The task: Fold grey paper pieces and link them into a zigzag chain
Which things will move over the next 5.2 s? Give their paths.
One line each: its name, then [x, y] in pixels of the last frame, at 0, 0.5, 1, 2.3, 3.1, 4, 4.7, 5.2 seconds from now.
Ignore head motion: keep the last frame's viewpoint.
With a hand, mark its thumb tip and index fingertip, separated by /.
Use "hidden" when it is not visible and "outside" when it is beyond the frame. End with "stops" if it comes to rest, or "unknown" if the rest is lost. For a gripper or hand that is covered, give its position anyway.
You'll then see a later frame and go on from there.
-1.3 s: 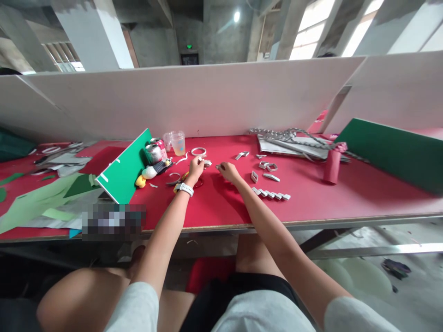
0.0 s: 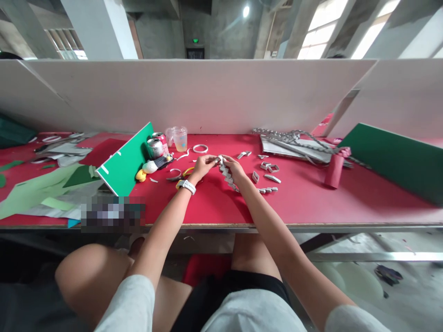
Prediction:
grey zigzag paper chain: [235, 186] [230, 186] [227, 187] [221, 192] [225, 188] [239, 190] stops
right hand: [223, 161]/[220, 156] [223, 163]/[222, 159] [222, 165]/[221, 165] [219, 164]/[220, 163] [220, 161]/[221, 161] [223, 169]/[223, 166] stops

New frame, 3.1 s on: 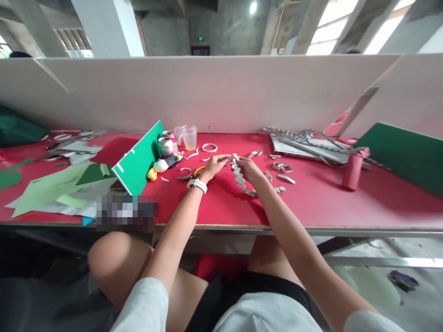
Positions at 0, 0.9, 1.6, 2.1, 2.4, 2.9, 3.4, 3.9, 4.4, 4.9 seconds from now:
grey zigzag paper chain: [245, 189] [253, 190] [255, 191] [254, 192] [254, 191] [251, 192] stops
folded grey paper piece: [224, 158] [232, 163] [232, 164] [232, 164] [231, 163] [229, 161] [230, 163] [233, 158] [232, 158] [228, 157]
left hand: [231, 159]/[232, 156] [235, 167]/[234, 162] [238, 166]/[236, 165] [237, 163]/[237, 165] [235, 164]/[235, 166] [235, 161]/[236, 160] [237, 164]/[235, 164] [235, 160]/[235, 154] [236, 159]/[233, 156] [231, 158]/[228, 153]
right hand: [233, 160]/[234, 160] [235, 169]/[236, 166] [235, 162]/[236, 167] [235, 158]/[239, 165] [235, 160]/[236, 165] [233, 159]/[236, 160] [231, 164]/[235, 166] [238, 155]/[241, 161] stops

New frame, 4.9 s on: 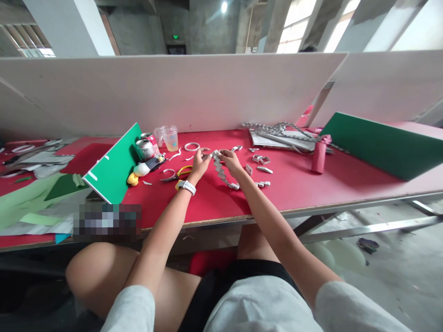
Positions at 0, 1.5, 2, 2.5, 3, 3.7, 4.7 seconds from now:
grey zigzag paper chain: [232, 185] [234, 183] [235, 183] [231, 181] [232, 183] [232, 184] [249, 186]
left hand: [211, 155]/[208, 151] [216, 158]/[211, 156] [215, 160]/[213, 158] [214, 159]/[213, 161] stops
right hand: [215, 153]/[218, 155] [217, 155]/[217, 153] [219, 159]/[214, 158] [217, 161]/[212, 157] stops

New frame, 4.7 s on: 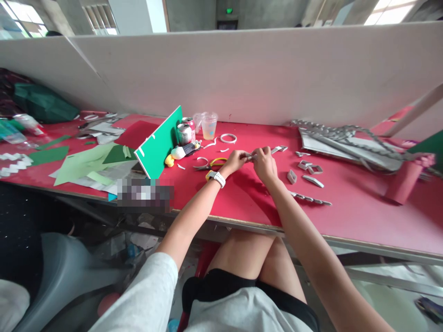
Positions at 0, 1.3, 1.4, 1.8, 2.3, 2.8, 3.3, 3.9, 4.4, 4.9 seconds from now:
grey zigzag paper chain: [289, 194] [270, 187] [269, 188] [267, 187] [269, 189] [270, 189] [271, 190] [272, 190] [271, 189] [274, 186]
left hand: [250, 159]/[252, 160] [256, 156]/[254, 156] [256, 155]/[255, 156] [254, 157]/[252, 159] [252, 157]/[250, 159] [255, 157]/[253, 158] [255, 156]/[253, 158] [257, 156]/[258, 154] [255, 153]/[255, 151] [252, 155]/[253, 152]

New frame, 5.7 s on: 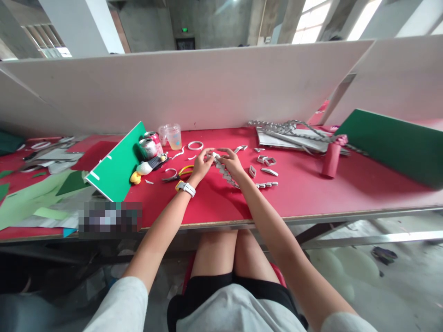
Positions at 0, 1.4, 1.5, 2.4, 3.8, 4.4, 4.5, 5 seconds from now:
grey zigzag paper chain: [237, 185] [235, 185] [235, 185] [234, 184] [236, 182] [251, 182] [252, 182] [249, 179]
left hand: [215, 155]/[214, 151] [213, 157]/[212, 159] [213, 158]/[212, 161] [215, 159]/[215, 158] [215, 155]/[214, 156] [214, 157]/[214, 151] [215, 157]/[214, 155] [211, 156]/[210, 161]
right hand: [217, 158]/[217, 151] [218, 158]/[215, 151] [218, 159]/[214, 152] [218, 157]/[219, 147] [219, 154]/[222, 155] [219, 158]/[220, 158] [220, 161]/[217, 160] [219, 165]/[213, 164]

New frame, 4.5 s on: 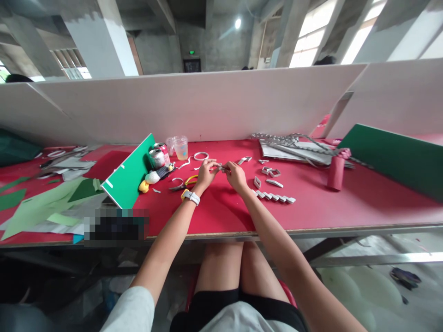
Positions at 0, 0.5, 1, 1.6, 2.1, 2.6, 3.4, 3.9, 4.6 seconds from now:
left hand: [222, 168]/[221, 166] [218, 167]/[216, 172] [172, 195]/[174, 176] [94, 241]/[106, 219] unknown
right hand: [226, 171]/[224, 171] [225, 175]/[219, 175] [225, 176]/[222, 177] [224, 176]/[220, 177] [224, 177]/[220, 177] [223, 176]/[220, 177] [226, 176]/[220, 175] [223, 177]/[217, 175] [221, 180]/[217, 183]

